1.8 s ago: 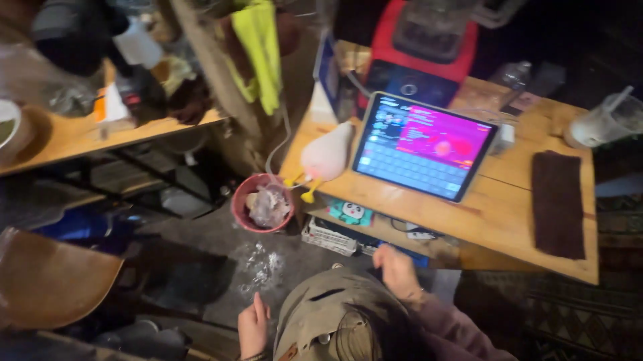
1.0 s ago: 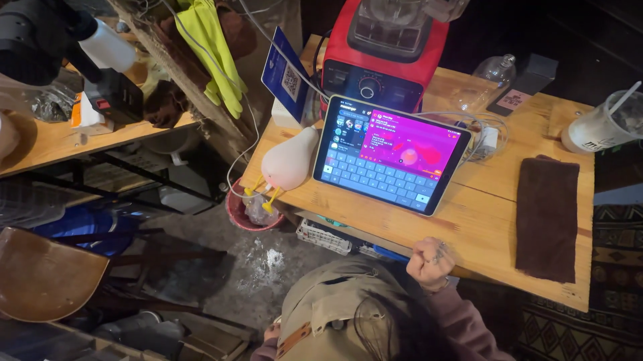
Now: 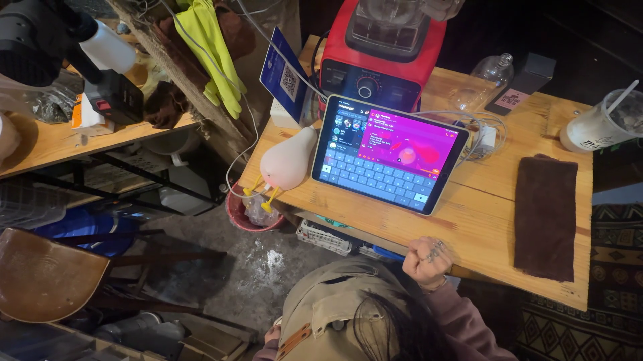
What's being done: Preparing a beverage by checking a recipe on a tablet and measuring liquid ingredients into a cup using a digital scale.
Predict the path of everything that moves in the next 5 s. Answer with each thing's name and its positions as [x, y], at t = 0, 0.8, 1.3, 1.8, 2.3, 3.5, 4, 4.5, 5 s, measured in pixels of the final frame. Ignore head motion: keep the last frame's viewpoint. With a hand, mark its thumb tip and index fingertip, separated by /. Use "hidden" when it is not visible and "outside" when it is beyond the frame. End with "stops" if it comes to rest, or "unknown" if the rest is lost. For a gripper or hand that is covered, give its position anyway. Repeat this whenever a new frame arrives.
left hand: [279, 321]/[286, 322] [278, 318]/[284, 321] [278, 326]/[285, 327] [262, 354]/[261, 351] outside outside outside outside outside
right hand: [427, 250]/[411, 249] [423, 247]/[410, 249] [393, 276]/[390, 277] [313, 252]/[317, 259] unknown

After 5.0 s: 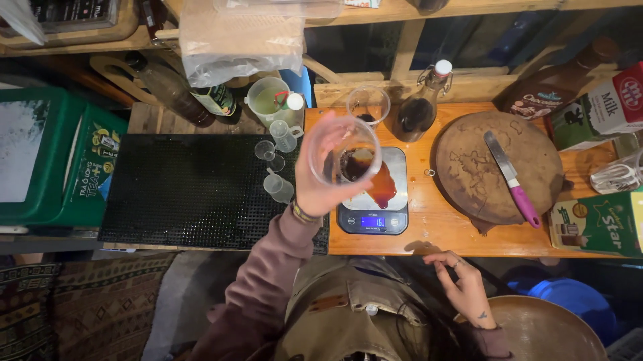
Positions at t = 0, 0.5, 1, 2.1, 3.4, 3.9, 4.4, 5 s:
clear plastic cup: [347, 154] [351, 138] [356, 141] [344, 154] [372, 171] hidden hidden [298, 174]
dark brown cloth: outside outside outside outside outside outside outside [152, 320]
left hand: [369, 183]/[331, 116] [371, 165]/[366, 136] [376, 162]/[358, 118] [370, 178]/[350, 152] [383, 201]/[344, 145] [61, 297]/[38, 291] outside [180, 299]/[186, 298]

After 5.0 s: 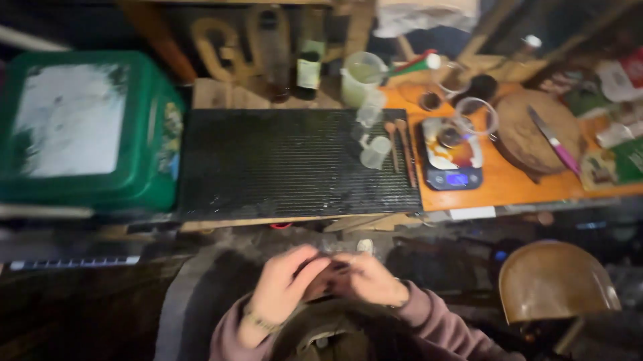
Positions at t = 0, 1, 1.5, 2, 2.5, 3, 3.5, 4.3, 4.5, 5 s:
clear plastic cup: [465, 123] [519, 95] [511, 97] [512, 95] [509, 96] [513, 95] [514, 99] [579, 117] [553, 116] [514, 125]
dark brown cloth: [330, 278] [543, 122] [500, 119] [512, 121] [524, 119] [515, 130] [502, 146] [535, 171] [534, 159] [499, 162]
left hand: [324, 265]/[324, 266] [496, 129]/[458, 82] [487, 133]/[434, 90] [485, 132]/[437, 86] [484, 131]/[435, 87] [486, 130]/[440, 87] [487, 132]/[443, 86] [533, 164]/[487, 106] [513, 159]/[465, 100] [483, 162]/[435, 110]
right hand: [341, 279]/[323, 268] [530, 105]/[525, 117] [444, 132]/[442, 128] [443, 147]/[437, 145] [459, 152]/[452, 144] [443, 161]/[452, 133] [447, 174]/[452, 155] [478, 174]/[472, 173] [509, 162]/[499, 154] [481, 149]/[473, 145]

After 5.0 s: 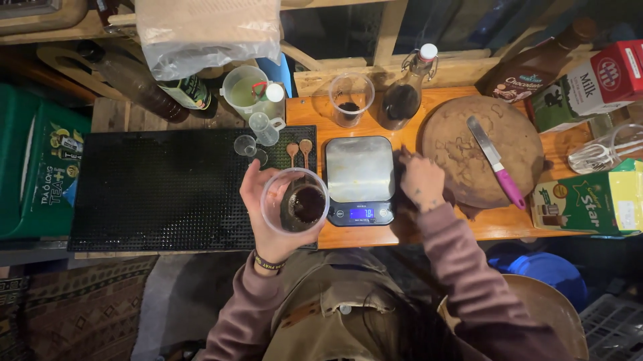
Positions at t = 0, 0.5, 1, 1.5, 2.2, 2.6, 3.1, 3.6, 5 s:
clear plastic cup: [296, 203] [284, 200] [267, 208] [271, 205] [278, 203] [281, 203] [290, 201] [348, 206] [346, 167]
dark brown cloth: [406, 196] [397, 183] [346, 165] [367, 203] [334, 218] [348, 218] [413, 232] [355, 247] [401, 255]
left hand: [326, 220]/[253, 161] [313, 219]/[237, 162] [299, 220]/[218, 173] [300, 217]/[222, 170] [306, 218]/[233, 166] [309, 218]/[236, 165] [318, 220]/[249, 162] [374, 233]/[320, 156] [367, 189]/[317, 125]
right hand: [408, 170]/[402, 164] [393, 159]/[389, 145] [344, 175]/[335, 150] [365, 209]/[349, 201] [334, 231]/[329, 211] [351, 227]/[341, 208] [413, 228]/[412, 208] [362, 210]/[351, 207] [409, 256]/[394, 215]

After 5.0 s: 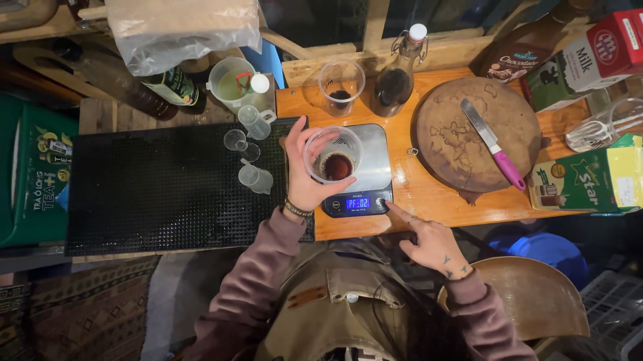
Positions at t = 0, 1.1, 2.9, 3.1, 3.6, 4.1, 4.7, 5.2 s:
clear plastic cup: [334, 157] [338, 130] hidden hidden hidden hidden [253, 177] [342, 156]
dark brown cloth: [396, 244] [425, 206] hidden hidden hidden hidden [408, 195] [408, 195]
clear plastic cup: hidden hidden hidden hidden hidden outside [38, 260] [246, 214]
left hand: [357, 179]/[302, 116] [361, 153]/[299, 81] outside outside outside outside [36, 299]/[39, 229] [263, 242]/[243, 193]
right hand: [404, 244]/[388, 203] [438, 204]/[429, 168] outside unknown

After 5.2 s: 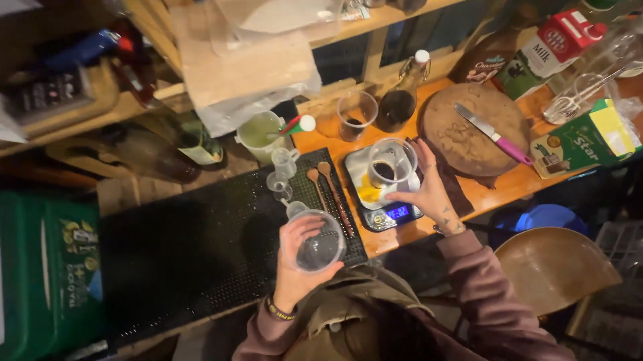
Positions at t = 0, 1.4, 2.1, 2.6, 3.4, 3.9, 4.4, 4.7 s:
clear plastic cup: [390, 163] [403, 144] [444, 176] [431, 285] outside hidden hidden hidden
dark brown cloth: [452, 189] [452, 189] [452, 189] [452, 189] [452, 189] [452, 189] [437, 166] [460, 164]
clear plastic cup: [314, 242] [377, 190] [394, 199] [387, 255] [424, 302] [369, 258] [348, 214] [350, 215]
left hand: [342, 264]/[311, 220] [401, 204]/[356, 173] [417, 223]/[381, 174] [402, 281]/[394, 217] [430, 346]/[448, 293] [390, 300]/[382, 236] [382, 237]/[343, 192] [389, 228]/[338, 197]
right hand: [389, 196]/[420, 142] [396, 156]/[394, 133] [437, 161]/[405, 221] [429, 269]/[387, 293] outside outside [438, 182]/[450, 165] [466, 160]/[468, 141]

